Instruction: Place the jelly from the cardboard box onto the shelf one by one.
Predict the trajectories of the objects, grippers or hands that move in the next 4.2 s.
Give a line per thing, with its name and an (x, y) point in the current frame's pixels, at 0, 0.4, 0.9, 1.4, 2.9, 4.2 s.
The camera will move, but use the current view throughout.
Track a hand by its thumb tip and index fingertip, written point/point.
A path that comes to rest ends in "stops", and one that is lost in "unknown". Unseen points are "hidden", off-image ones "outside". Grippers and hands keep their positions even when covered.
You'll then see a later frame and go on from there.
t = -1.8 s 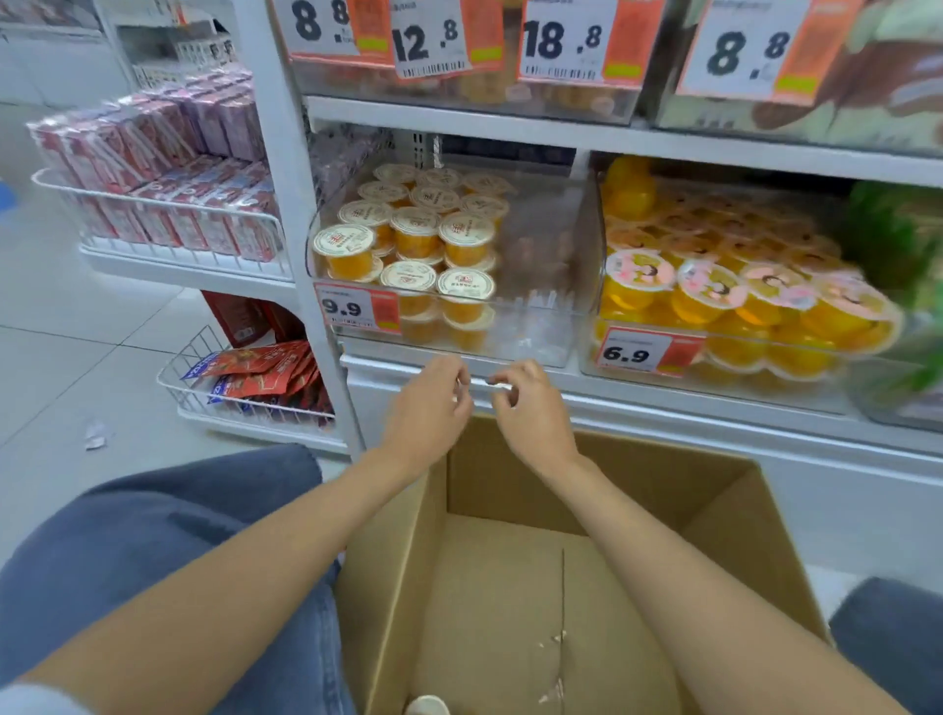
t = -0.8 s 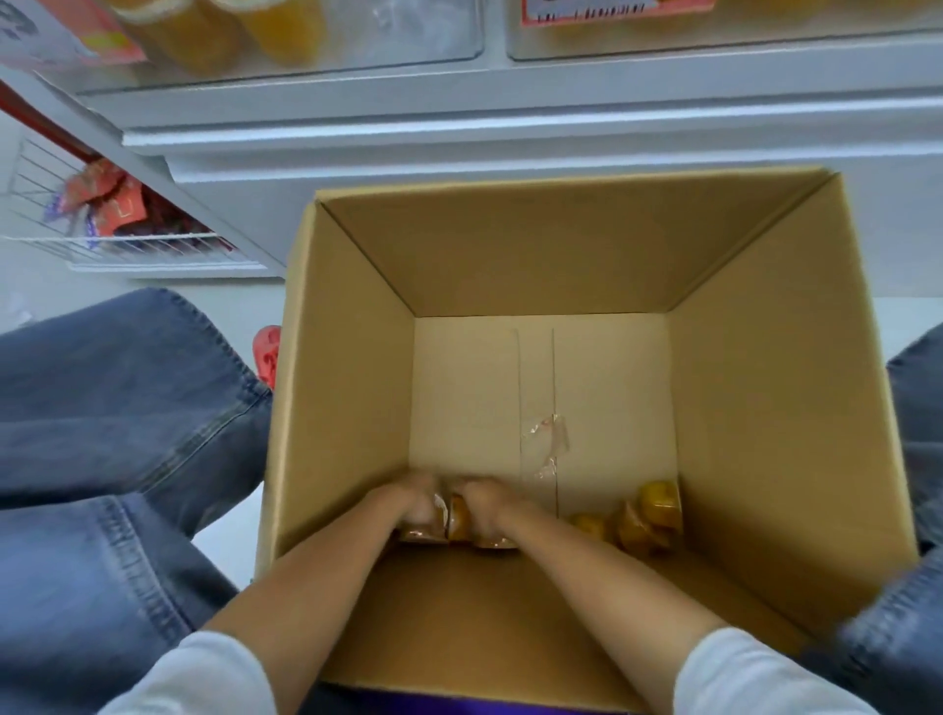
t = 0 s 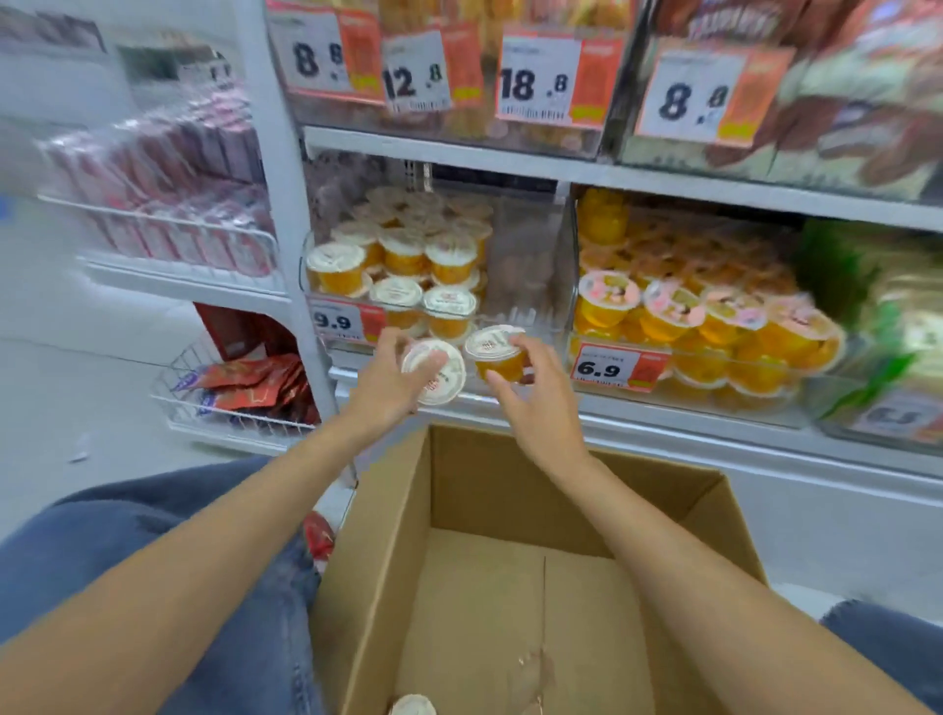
white-lidded orange jelly cup: (433, 372) (405, 274) (395, 273) stops
white-lidded orange jelly cup: (497, 354) (458, 283) (443, 280) stops
white-lidded orange jelly cup: (413, 706) (413, 706) (413, 706) (413, 706) (434, 705) (375, 234)
white-lidded orange jelly cup: outside outside outside outside outside (436, 225)
left hand: (441, 352)/(418, 347) (401, 251)/(376, 248) (398, 278)/(382, 264) (470, 448)/(464, 454) outside/(427, 674) (367, 212)/(381, 212)
right hand: (489, 375)/(506, 341) (455, 299)/(468, 269) (437, 304)/(450, 262) (505, 441)/(492, 439) outside (422, 241)/(468, 202)

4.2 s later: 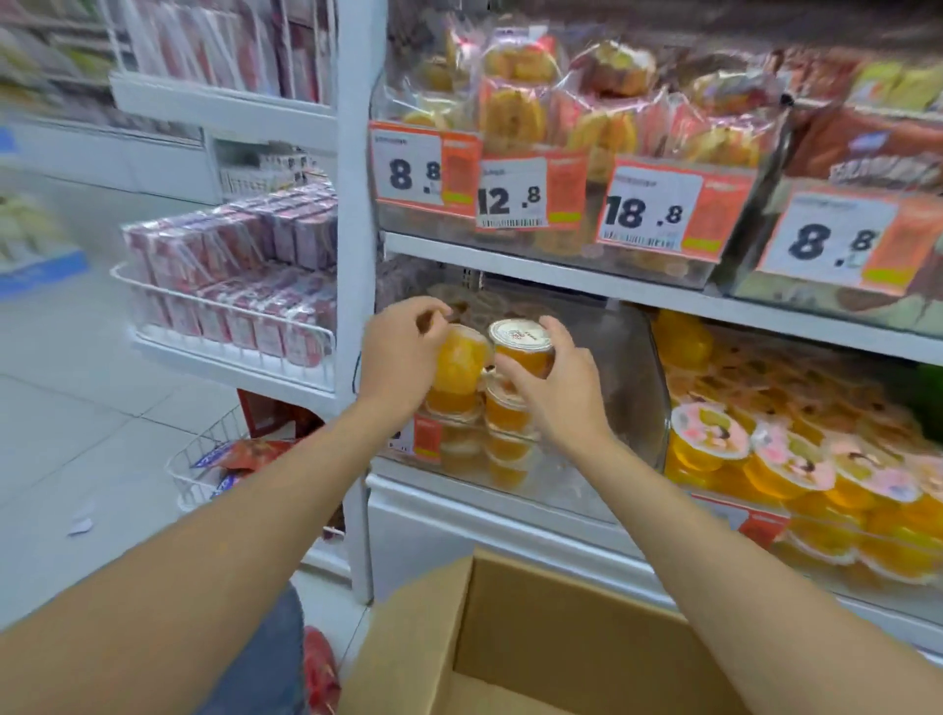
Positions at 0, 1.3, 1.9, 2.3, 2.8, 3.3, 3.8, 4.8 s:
white-lidded orange jelly cup: (458, 358) (456, 289) stops
white-lidded orange jelly cup: (520, 346) (489, 292) (485, 292) (486, 290) (499, 291) stops
pink-lidded domed jelly cup: hidden hidden hidden hidden hidden outside outside (665, 565)
pink-lidded domed jelly cup: outside outside outside outside outside outside outside (722, 581)
left hand: (439, 321)/(453, 320) (471, 293)/(457, 257) (465, 299)/(461, 261) (469, 293)/(463, 257) (517, 427)/(513, 428) outside outside (656, 523)/(657, 532)
right hand: (496, 356)/(545, 316) (470, 301)/(500, 276) (479, 293)/(481, 267) (477, 300)/(488, 266) (553, 405)/(545, 402) outside outside (699, 591)/(721, 552)

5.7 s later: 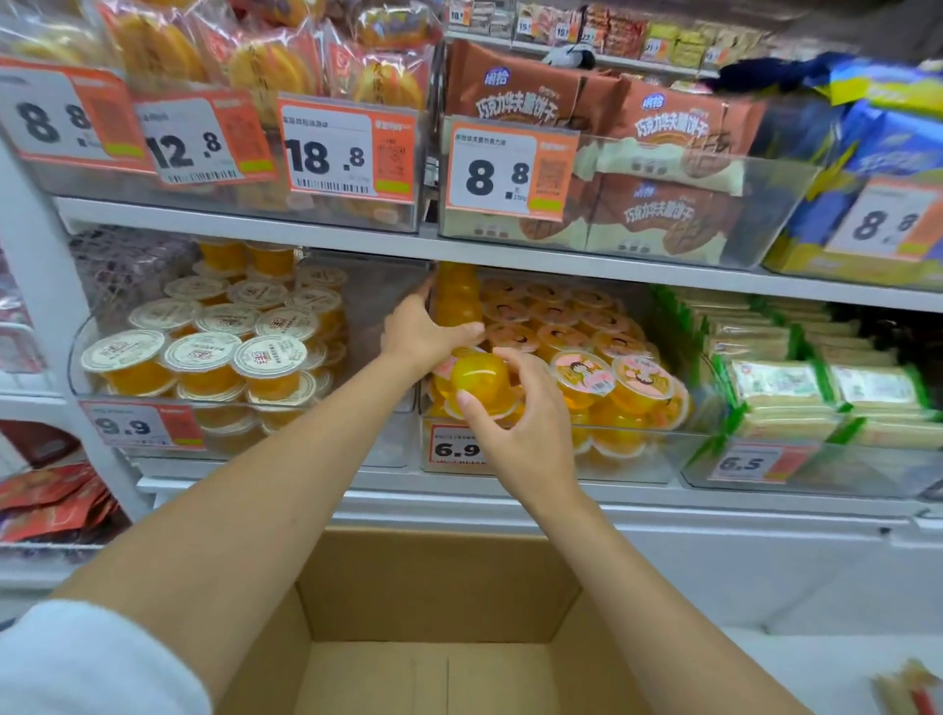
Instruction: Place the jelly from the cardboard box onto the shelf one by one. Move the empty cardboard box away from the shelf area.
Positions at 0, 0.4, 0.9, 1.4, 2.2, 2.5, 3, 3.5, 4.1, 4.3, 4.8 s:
open cardboard box: (435, 634) (435, 634) (435, 634) (435, 634) (435, 634) (435, 634) (435, 634) (435, 634) (435, 634) (435, 634) outside
pink-lidded domed jelly cup: (480, 383) (487, 338) (458, 352) stops
pink-lidded domed jelly cup: outside outside outside outside outside (465, 560) (520, 361) stops
left hand: (488, 322)/(440, 282) (427, 350)/(426, 326) (414, 421)/(408, 430) outside outside (429, 546)/(441, 537) (455, 398)/(448, 348) (448, 408)/(444, 382) (379, 615)/(383, 616) (298, 666)/(305, 668) outside
right hand: (462, 390)/(491, 351) (465, 346)/(504, 311) (475, 440)/(469, 417) outside outside (459, 559)/(480, 522) (518, 370)/(543, 328) (504, 395)/(545, 325) (484, 624)/(479, 606) (508, 707)/(492, 706) outside/(616, 702)

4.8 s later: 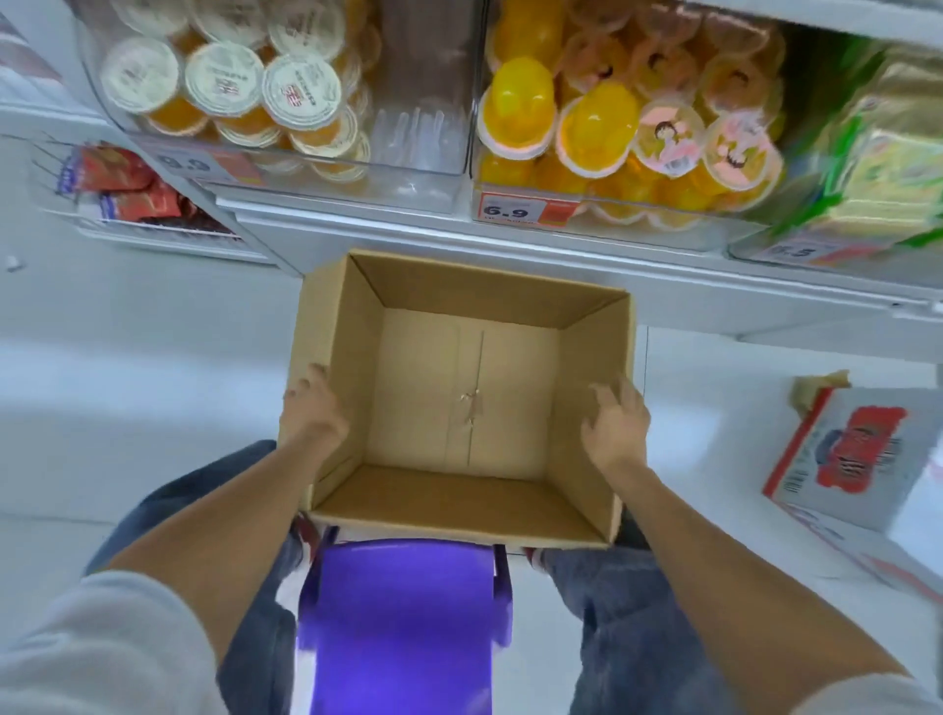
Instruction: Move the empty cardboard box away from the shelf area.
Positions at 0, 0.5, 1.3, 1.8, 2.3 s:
open cardboard box: (466, 398) (410, 405) outside outside outside
left hand: (335, 413)/(315, 372) (249, 447)/(264, 441) outside outside outside
right hand: (593, 422)/(592, 391) (577, 438)/(568, 443) outside outside outside

